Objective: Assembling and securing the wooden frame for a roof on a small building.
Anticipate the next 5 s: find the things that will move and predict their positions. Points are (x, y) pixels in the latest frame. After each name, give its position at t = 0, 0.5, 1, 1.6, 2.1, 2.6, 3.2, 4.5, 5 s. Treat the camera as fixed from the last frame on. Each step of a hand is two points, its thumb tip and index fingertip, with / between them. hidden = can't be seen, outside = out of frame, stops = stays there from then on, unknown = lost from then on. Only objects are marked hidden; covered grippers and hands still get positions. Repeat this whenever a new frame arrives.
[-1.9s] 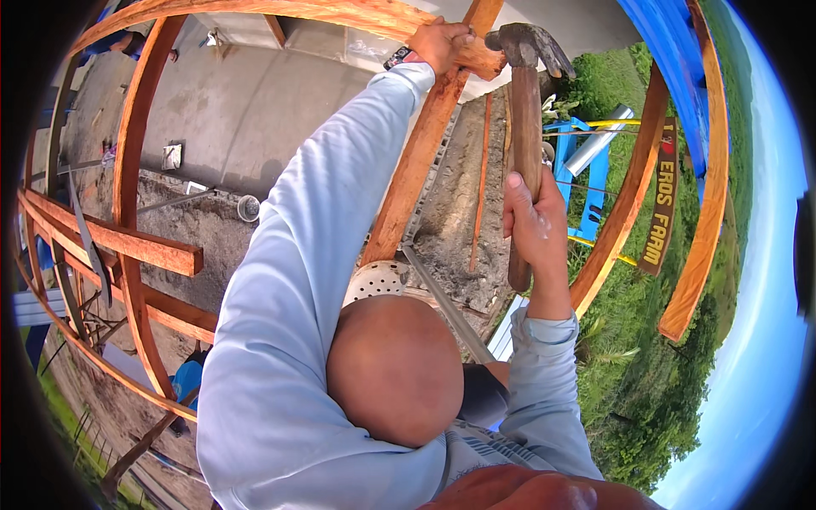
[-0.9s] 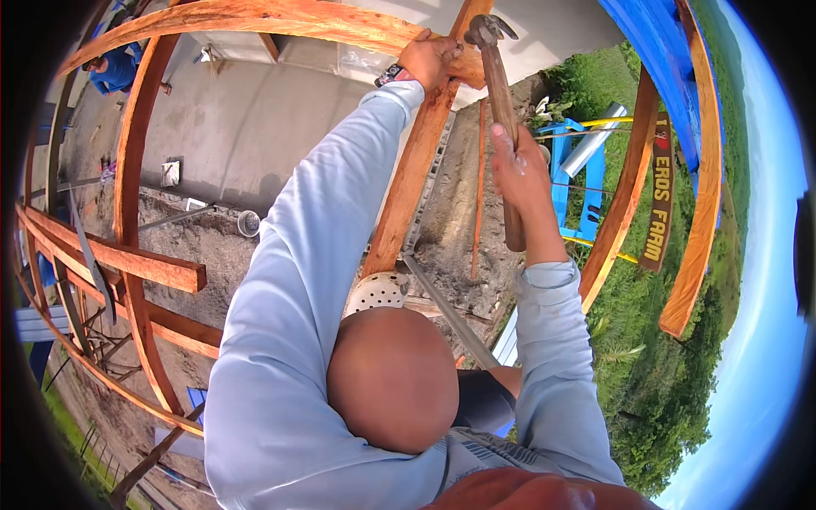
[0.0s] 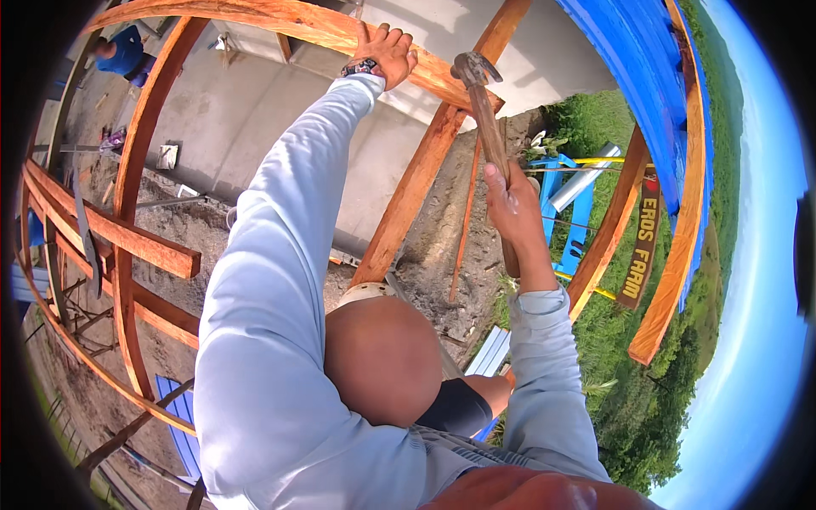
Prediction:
claw hammer with wooden handle: (492, 147) (502, 152) (496, 145) (491, 165) (497, 149) (497, 153) (488, 150) (613, 160) (596, 141)
right hand: (493, 160)/(500, 167) (496, 169)/(505, 173) (490, 167)/(499, 175) (489, 179)/(496, 193) (496, 162)/(499, 181) (495, 160)/(500, 175) (488, 166)/(489, 189) (570, 203)/(534, 199) (564, 195)/(523, 195)

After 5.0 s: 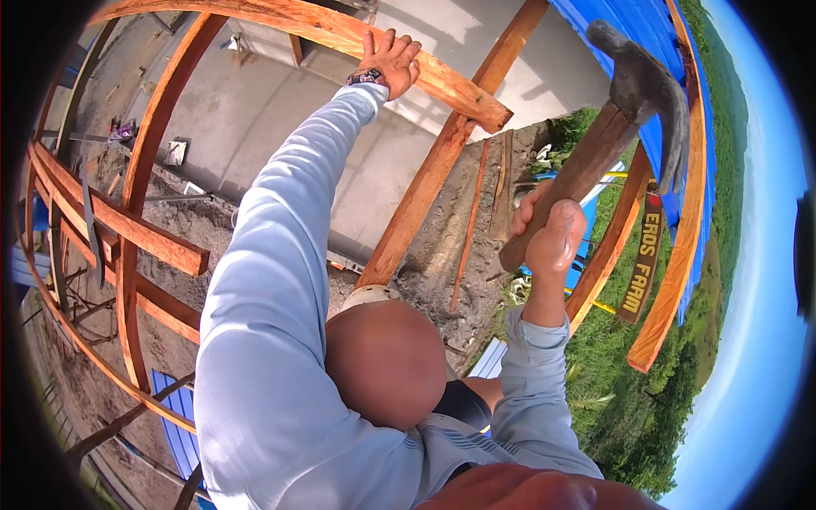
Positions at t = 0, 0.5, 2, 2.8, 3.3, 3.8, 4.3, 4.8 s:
claw hammer with wooden handle: (597, 153) (576, 147) (578, 147) (500, 157) (505, 174) (459, 163) (633, 63) (631, 41)
right hand: (565, 203)/(526, 203) (547, 202)/(520, 202) (541, 189)/(513, 195) (505, 173)/(488, 203) (501, 164)/(491, 191) (461, 167)/(457, 195) (613, 109)/(626, 102) (653, 108)/(660, 93)

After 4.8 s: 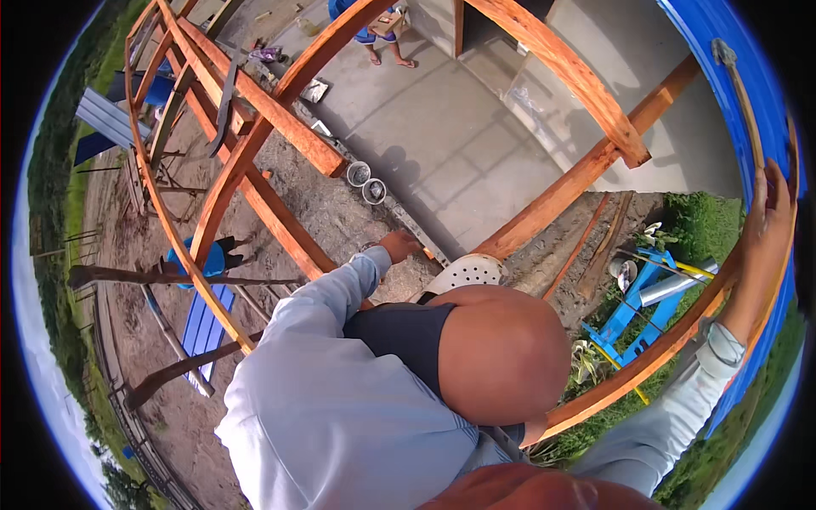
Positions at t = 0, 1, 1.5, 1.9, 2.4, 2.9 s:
hand saw: (226, 106) (226, 106) (231, 76) (228, 78) (218, 79) (200, 99)
left hand: (412, 244)/(408, 241) (236, 134)/(202, 140) (236, 139)/(199, 138) (233, 139)/(203, 135) (221, 151)/(205, 139) (206, 148)/(201, 150)
right hand: (754, 175)/(762, 167) (635, 246)/(634, 247) (660, 231)/(660, 234) (663, 235)/(663, 239) (643, 227)/(643, 231) (597, 210)/(599, 217)

